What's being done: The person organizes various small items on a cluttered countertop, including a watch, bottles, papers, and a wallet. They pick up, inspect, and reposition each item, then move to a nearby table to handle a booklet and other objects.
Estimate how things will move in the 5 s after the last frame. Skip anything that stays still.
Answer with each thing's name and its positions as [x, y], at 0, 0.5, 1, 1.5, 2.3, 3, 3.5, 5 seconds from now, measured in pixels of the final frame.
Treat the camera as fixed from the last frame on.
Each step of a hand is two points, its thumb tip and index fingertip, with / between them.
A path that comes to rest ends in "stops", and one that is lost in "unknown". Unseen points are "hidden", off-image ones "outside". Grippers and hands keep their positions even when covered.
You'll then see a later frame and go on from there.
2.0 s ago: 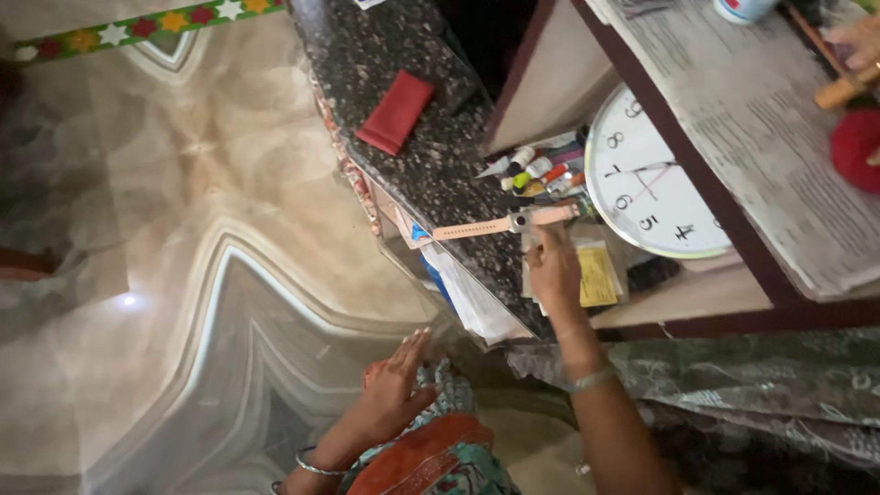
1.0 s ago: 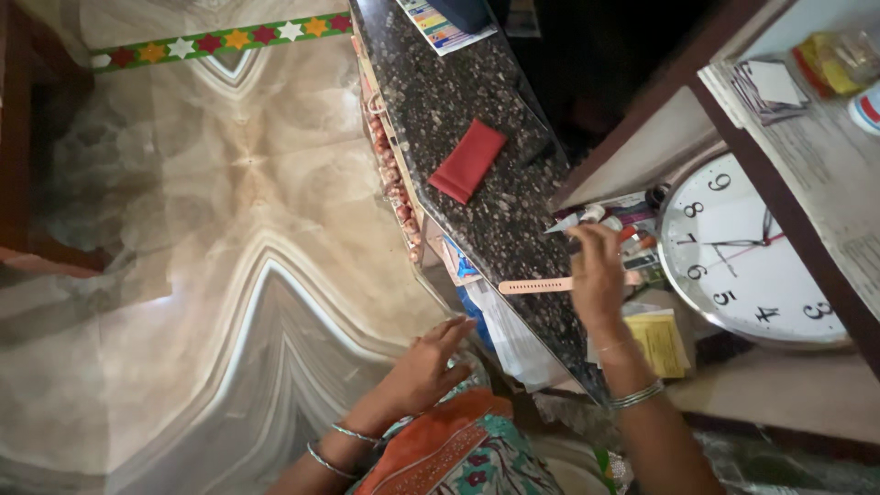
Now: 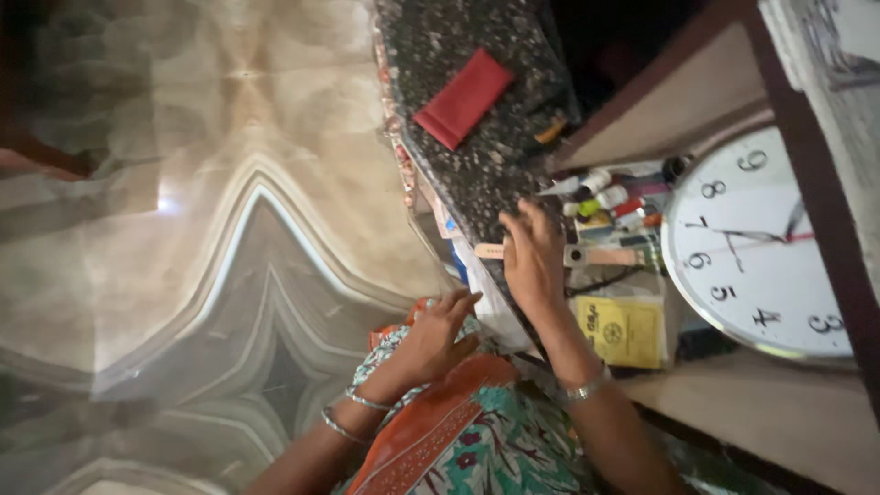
pink-strap wristwatch: [573, 256] [573, 254] [564, 254] [528, 247] [483, 107] [493, 53] stops
small white bottle with lime-green cap: [604, 201] [604, 201] [604, 201] [604, 201] [604, 201] [604, 201] [604, 201] [509, 94]
left hand: [476, 340]/[480, 294] [539, 275]/[551, 243] [547, 258]/[540, 253] [505, 277]/[514, 269] [467, 129]/[472, 112] [486, 108]/[486, 90] [543, 211]/[550, 205] [500, 128]/[491, 97]
right hand: [510, 242]/[505, 216] [594, 321]/[604, 295] [590, 302]/[593, 279] [578, 279]/[588, 247] [501, 267]/[508, 239] [503, 262]/[511, 234] [526, 297]/[527, 275] [551, 334]/[548, 318]

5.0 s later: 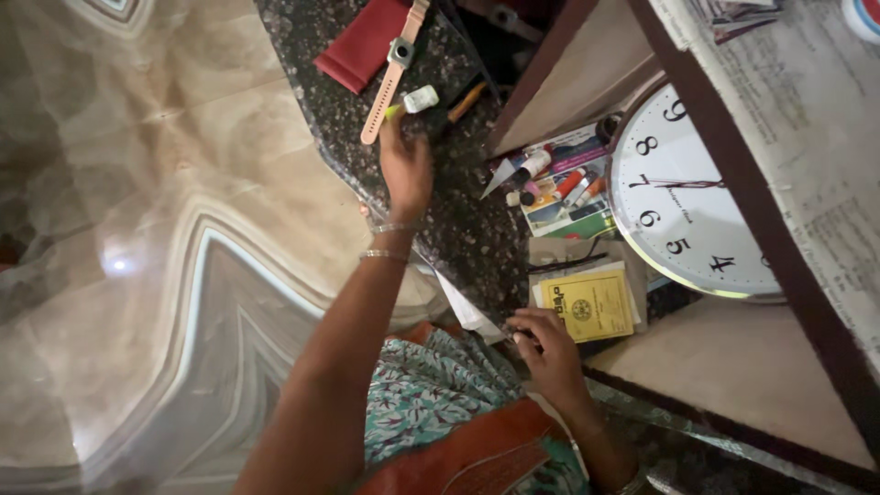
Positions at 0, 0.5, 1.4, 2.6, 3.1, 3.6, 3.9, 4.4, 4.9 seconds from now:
small white bottle with lime-green cap: [414, 102] [421, 77] stops
small white bottle with black cap: [532, 166] [534, 166] [414, 136] [415, 95] stops
black-framed eyeglasses: [567, 261] [567, 261] [567, 261] [549, 272] [532, 275] [513, 269] [490, 276] [402, 190] [410, 141]
left hand: [420, 134]/[402, 104] [524, 195]/[516, 171] [407, 156]/[392, 150] [512, 281]/[522, 269] [521, 292]/[520, 262] [501, 271]/[503, 255] [481, 280]/[485, 261] [392, 200]/[390, 186] [383, 135]/[388, 131]
right hand: [518, 335]/[512, 319] [523, 330]/[517, 315] [508, 325]/[502, 314] [561, 301]/[575, 265] [552, 290]/[551, 276] [513, 297]/[509, 274] [496, 297]/[484, 269] [500, 300]/[503, 273] [479, 306]/[487, 282]

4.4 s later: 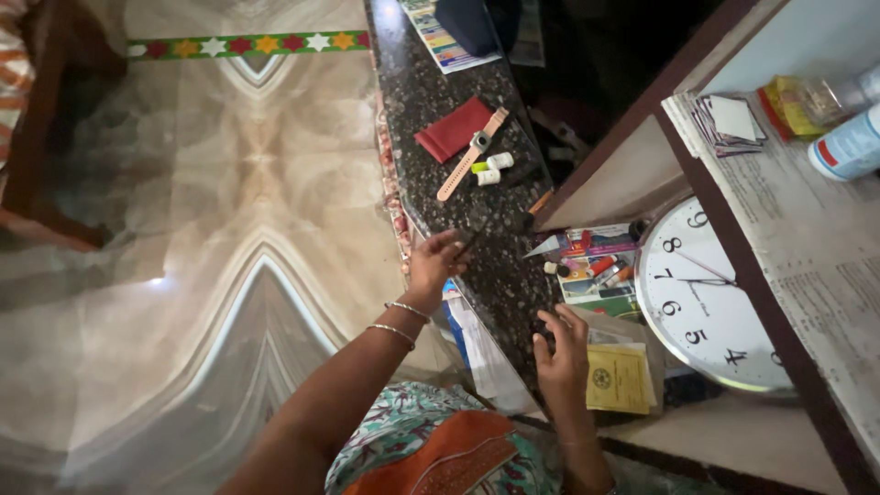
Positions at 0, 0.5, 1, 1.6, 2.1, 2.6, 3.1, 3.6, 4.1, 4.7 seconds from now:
black-framed eyeglasses: [465, 241] [474, 207] [472, 195] [483, 189] stops
yellow booklet: [615, 378] [615, 378] [615, 378] [615, 378] [615, 378] [607, 376] [600, 369] [588, 331] [599, 361] [484, 262]
cream paper card: hidden hidden hidden hidden hidden hidden hidden [614, 368] [569, 354] [587, 354]
left hand: [457, 244]/[457, 234] [456, 198]/[461, 197] [456, 187]/[459, 183] [467, 197]/[460, 176] [548, 340]/[554, 330] [576, 361]/[580, 341] [570, 352]/[576, 348] [549, 328]/[553, 329] [530, 332]/[544, 331] [473, 265]/[477, 261]
right hand: [537, 335]/[542, 313] [517, 339]/[527, 321] [521, 360]/[530, 343] [537, 374]/[548, 354] [555, 416]/[580, 387] [557, 425]/[576, 402] [567, 429]/[592, 404] [593, 388]/[593, 376] [611, 386]/[604, 369] [567, 390]/[565, 379]

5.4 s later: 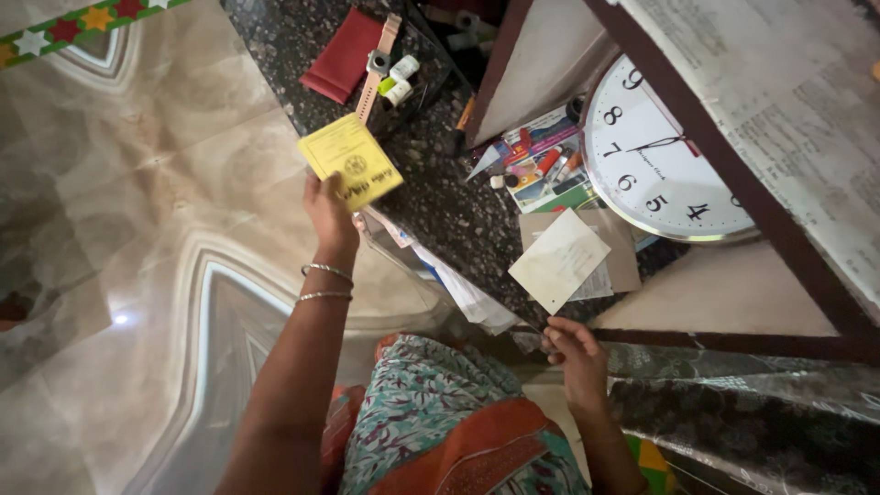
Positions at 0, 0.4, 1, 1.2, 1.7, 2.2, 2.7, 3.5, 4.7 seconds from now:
yellow booklet: [351, 162] [333, 82] stops
cream paper card: [560, 260] [560, 260] [560, 260] [560, 260] [551, 255] [399, 184] [351, 90] [368, 98] [368, 98]
printed paper slip: [595, 282] [595, 282] [595, 282] [595, 282] [595, 282] [595, 282] [595, 282] [595, 282] [575, 265]
left hand: [336, 178]/[334, 164] [334, 101]/[321, 81] [475, 244]/[476, 228] [520, 301]/[512, 262] [518, 280]/[521, 265] [379, 237]/[380, 229] [334, 132]/[322, 112] [479, 302]/[484, 293] [526, 309]/[531, 242]
right hand: [555, 332]/[552, 322] [542, 326]/[536, 313] [554, 313]/[579, 286] [548, 315]/[572, 286] [546, 318]/[564, 288] [504, 308]/[507, 285] [513, 314]/[517, 292] [526, 303]/[542, 275] [534, 319]/[571, 270]

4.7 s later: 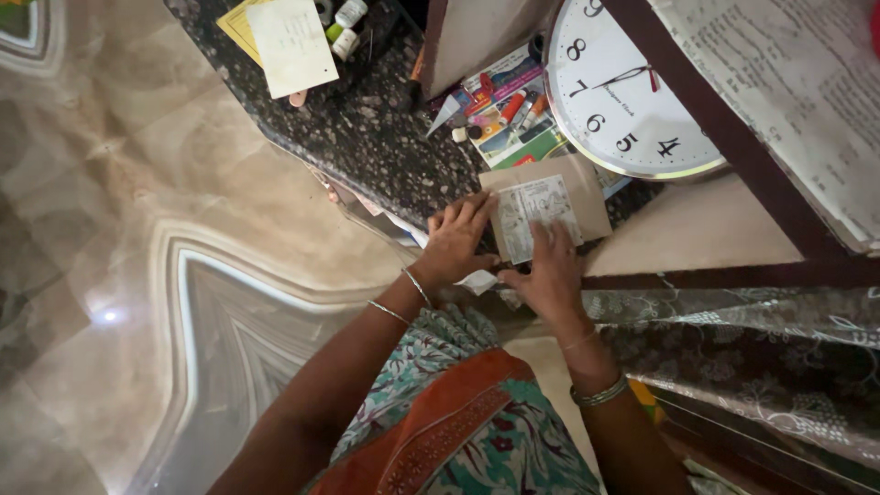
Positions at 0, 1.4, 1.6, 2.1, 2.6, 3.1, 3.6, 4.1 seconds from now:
printed paper slip: [538, 216] [530, 218] [529, 215] [539, 221] [546, 222] [390, 141] [275, 39] [274, 40]
brown cardboard piece: [557, 201] [557, 201] [557, 201] [557, 201] [557, 201] [536, 211] [542, 207] [544, 205]
left hand: [494, 266]/[492, 196] [496, 262]/[490, 193] [499, 259]/[491, 191] [494, 220]/[492, 192] [524, 217]/[520, 196] [354, 157]/[346, 148] [268, 84]/[232, 62] [434, 190]/[431, 164]
right hand: [504, 276]/[537, 222] [517, 226]/[550, 187] [511, 250]/[530, 209] [506, 280]/[520, 232] [507, 280]/[528, 228] [507, 263]/[523, 225] [508, 262]/[518, 225] [522, 253]/[532, 223]

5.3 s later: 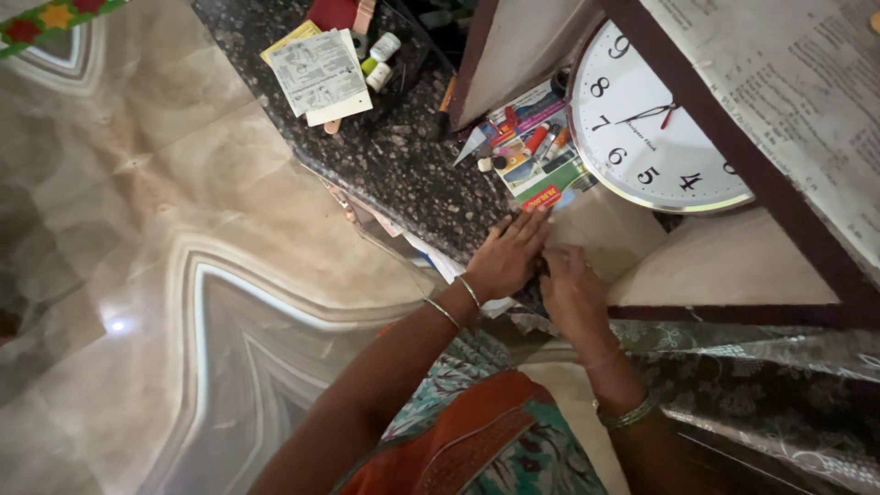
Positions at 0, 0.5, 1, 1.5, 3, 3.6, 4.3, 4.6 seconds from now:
red thread spool: [536, 139] [536, 139] [533, 142] [506, 180] [333, 92] [325, 70] stops
slim pink pen-like stick: hidden hidden hidden hidden [527, 114] [528, 150] [477, 185] [461, 201]
left hand: [537, 262]/[547, 222] [535, 262]/[529, 207] [507, 276]/[482, 220] [503, 280]/[481, 224] [328, 105]/[320, 102] [385, 163]/[385, 149] [454, 215]/[449, 203] [468, 215]/[461, 215]
right hand: [545, 278]/[545, 253] [553, 264]/[558, 240] [535, 166]/[539, 129] [509, 188]/[512, 184] [475, 163]/[477, 142] [509, 154]/[512, 141] [490, 207]/[493, 205] [477, 226]/[473, 225]

